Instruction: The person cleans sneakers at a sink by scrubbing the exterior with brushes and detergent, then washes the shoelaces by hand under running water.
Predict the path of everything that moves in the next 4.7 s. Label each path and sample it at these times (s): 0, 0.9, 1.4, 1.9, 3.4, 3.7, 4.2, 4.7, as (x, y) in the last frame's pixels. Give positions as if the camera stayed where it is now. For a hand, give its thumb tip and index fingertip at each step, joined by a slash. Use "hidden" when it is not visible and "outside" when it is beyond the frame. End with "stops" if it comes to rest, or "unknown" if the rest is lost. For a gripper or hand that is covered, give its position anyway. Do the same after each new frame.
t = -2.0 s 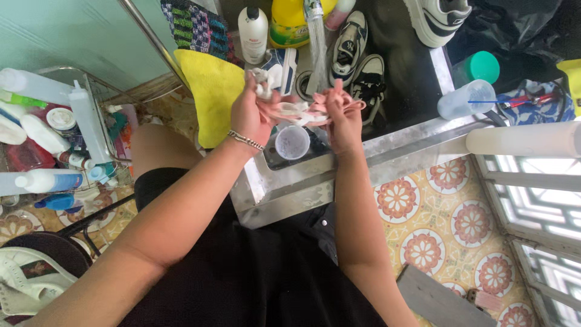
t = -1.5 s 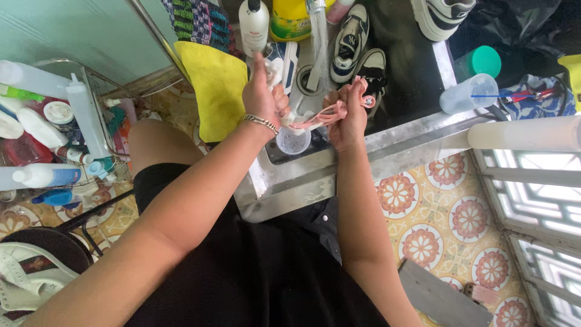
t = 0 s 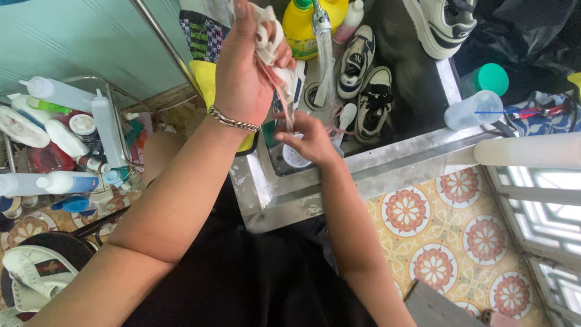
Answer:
white shoelaces: (269, 38) (298, 111) (273, 85) (255, 79) (281, 121) (262, 109) (260, 119) (270, 117)
pink shoelaces: (281, 95) (333, 116) (302, 132) (280, 114) (313, 106) stops
white round-headed scrub brush: (345, 121) (345, 121) (345, 121) (345, 121) (345, 121) (345, 121) (361, 88) (379, 50)
left hand: (238, 11)/(266, 41) (308, 125)/(311, 112) (285, 94)/(290, 84) (262, 86)/(266, 57) (282, 120)/(279, 140) (270, 125)/(269, 133) (262, 117)/(273, 123) (274, 122)/(285, 106)
right hand: (281, 139)/(279, 121) (367, 100)/(351, 108) (340, 122)/(342, 96) (311, 120)/(307, 122) (325, 106)/(325, 105) (345, 119)/(359, 116) (337, 103)/(347, 101) (383, 68)/(405, 64)

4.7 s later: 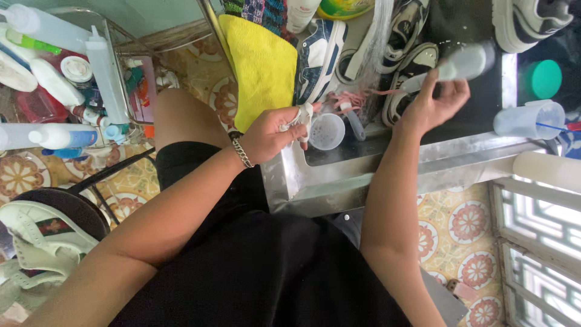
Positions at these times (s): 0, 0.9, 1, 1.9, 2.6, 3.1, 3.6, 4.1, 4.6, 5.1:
white shoelaces: (302, 120) (306, 126) (304, 128) (314, 176) (321, 177) (333, 167) (324, 175) (323, 177) (316, 184) (329, 166)
white round-headed scrub brush: (456, 67) (322, 140) (337, 134) (335, 171) (351, 175) (326, 183) (357, 174) (358, 173) (337, 185) (324, 186)
left hand: (307, 128)/(321, 108) (308, 129)/(309, 136) (304, 131)/(318, 125) (331, 179)/(351, 157) (331, 185)/(339, 184) (325, 188)/(339, 172) (326, 185)/(338, 175) (324, 191)/(338, 179) (321, 172)/(343, 168) (308, 140)/(349, 168)
right hand: (433, 73)/(458, 73) (327, 151)/(334, 140) (345, 148)/(348, 128) (334, 190)/(346, 172) (346, 182)/(358, 166) (330, 201)/(338, 185) (353, 183)/(365, 165) (353, 182)/(366, 165) (339, 199)/(346, 181) (333, 203)/(337, 186)

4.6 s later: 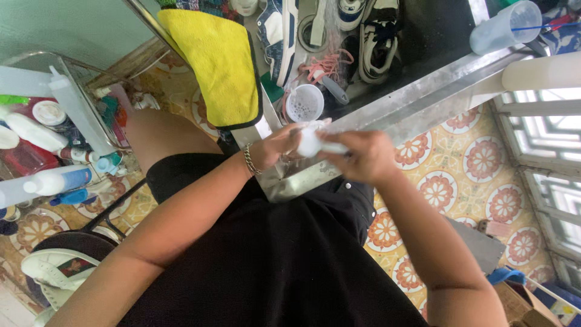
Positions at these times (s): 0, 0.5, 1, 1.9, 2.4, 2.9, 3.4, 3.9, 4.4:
white shoelaces: (298, 150) (306, 129) (297, 140) (306, 141) (303, 150) (289, 132) (293, 79) outside (327, 25)
white round-headed scrub brush: (316, 144) (305, 148) (332, 119) (335, 122) (324, 137) (303, 146) (326, 65) (336, 69) (346, 72)
left hand: (295, 134)/(323, 128) (276, 108)/(328, 126) (276, 111)/(325, 129) (322, 185)/(307, 133) (324, 188)/(307, 149) (321, 178)/(317, 109) (255, 39)/(314, 64) outside (331, 28)/(348, 26)
right hand: (322, 156)/(322, 137) (317, 162)/(315, 144) (329, 131)/(335, 108) (335, 131)/(343, 112) (325, 148)/(333, 130) (313, 164)/(313, 141) (325, 64)/(327, 47) (334, 37)/(311, 43) (335, 10)/(337, 14)

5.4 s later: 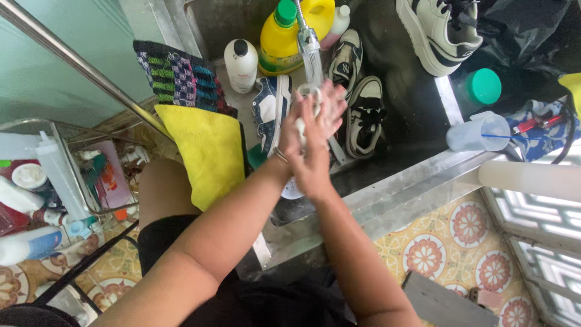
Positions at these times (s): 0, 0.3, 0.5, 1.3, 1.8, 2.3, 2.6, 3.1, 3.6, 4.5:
white shoelaces: (307, 107) (307, 143) (295, 139) (305, 139) (317, 164) (303, 171) (302, 180) (301, 167) (331, 136) (364, 149)
pink shoelaces: (318, 172) (318, 172) (318, 172) (318, 172) (318, 172) (318, 172) (318, 172) (318, 172) (317, 161) (315, 145)
left hand: (297, 96)/(329, 85) (290, 105)/(325, 104) (302, 114)/(329, 107) (314, 129)/(334, 129) (307, 122)/(332, 115) (297, 123)/(349, 133) (293, 113)/(333, 111) (326, 150)/(346, 134) (322, 133)/(343, 132) (302, 119)/(279, 110)
right hand: (288, 155)/(304, 108) (304, 124)/(308, 95) (279, 126)/(298, 84) (302, 131)/(310, 90) (312, 149)/(317, 113) (269, 175)/(277, 132) (295, 167)/(292, 151) (290, 161)/(317, 113) (325, 127)/(341, 89) (405, 127)/(376, 147)

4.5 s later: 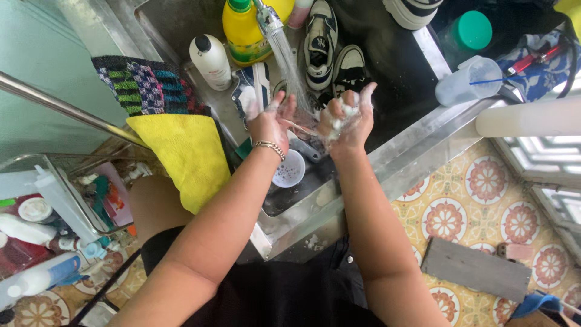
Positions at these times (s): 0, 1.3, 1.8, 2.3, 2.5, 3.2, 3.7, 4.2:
white shoelaces: (341, 118) (406, 63) (394, 65) (393, 61) (391, 61) (374, 51) (299, 90) (310, 74)
pink shoelaces: (295, 125) (281, 136) (224, 132) (211, 130) (209, 130) (120, 181) (272, 137) (249, 129)
left hand: (277, 103)/(255, 99) (241, 129)/(244, 118) (107, 120)/(104, 111) (19, 140)/(25, 120) (22, 144)/(22, 131) (162, 128)/(167, 118) (236, 42)/(251, 16) (221, 106)/(222, 91)
right hand: (378, 84)/(352, 112) (404, 40)/(396, 58) (393, 49)/(396, 57) (381, 58)/(393, 58) (376, 62)/(389, 57) (359, 55)/(368, 52) (299, 73)/(285, 73) (327, 28)/(307, 49)

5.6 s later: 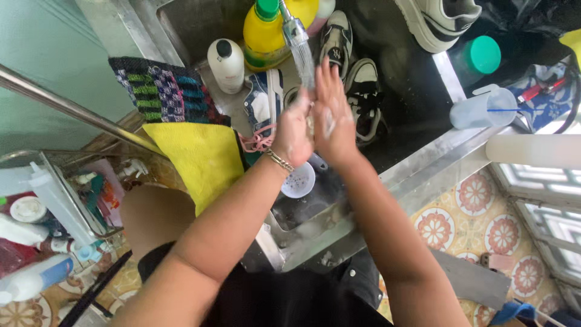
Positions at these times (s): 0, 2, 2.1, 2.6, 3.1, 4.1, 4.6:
white shoelaces: (313, 123) (305, 74) (318, 70) (310, 68) (315, 75) hidden hidden
left hand: (303, 94)/(328, 86) (326, 73)/(312, 73) (324, 62)/(311, 69) (321, 67)/(311, 67) (288, 72)/(303, 68) (299, 69)/(309, 69) (304, 65)/(312, 75)
right hand: (309, 106)/(313, 72) (307, 73)/(295, 77) (313, 77)/(301, 78) (306, 67)/(295, 71) (315, 69)/(306, 69) (319, 60)/(307, 68) (341, 58)/(314, 59)

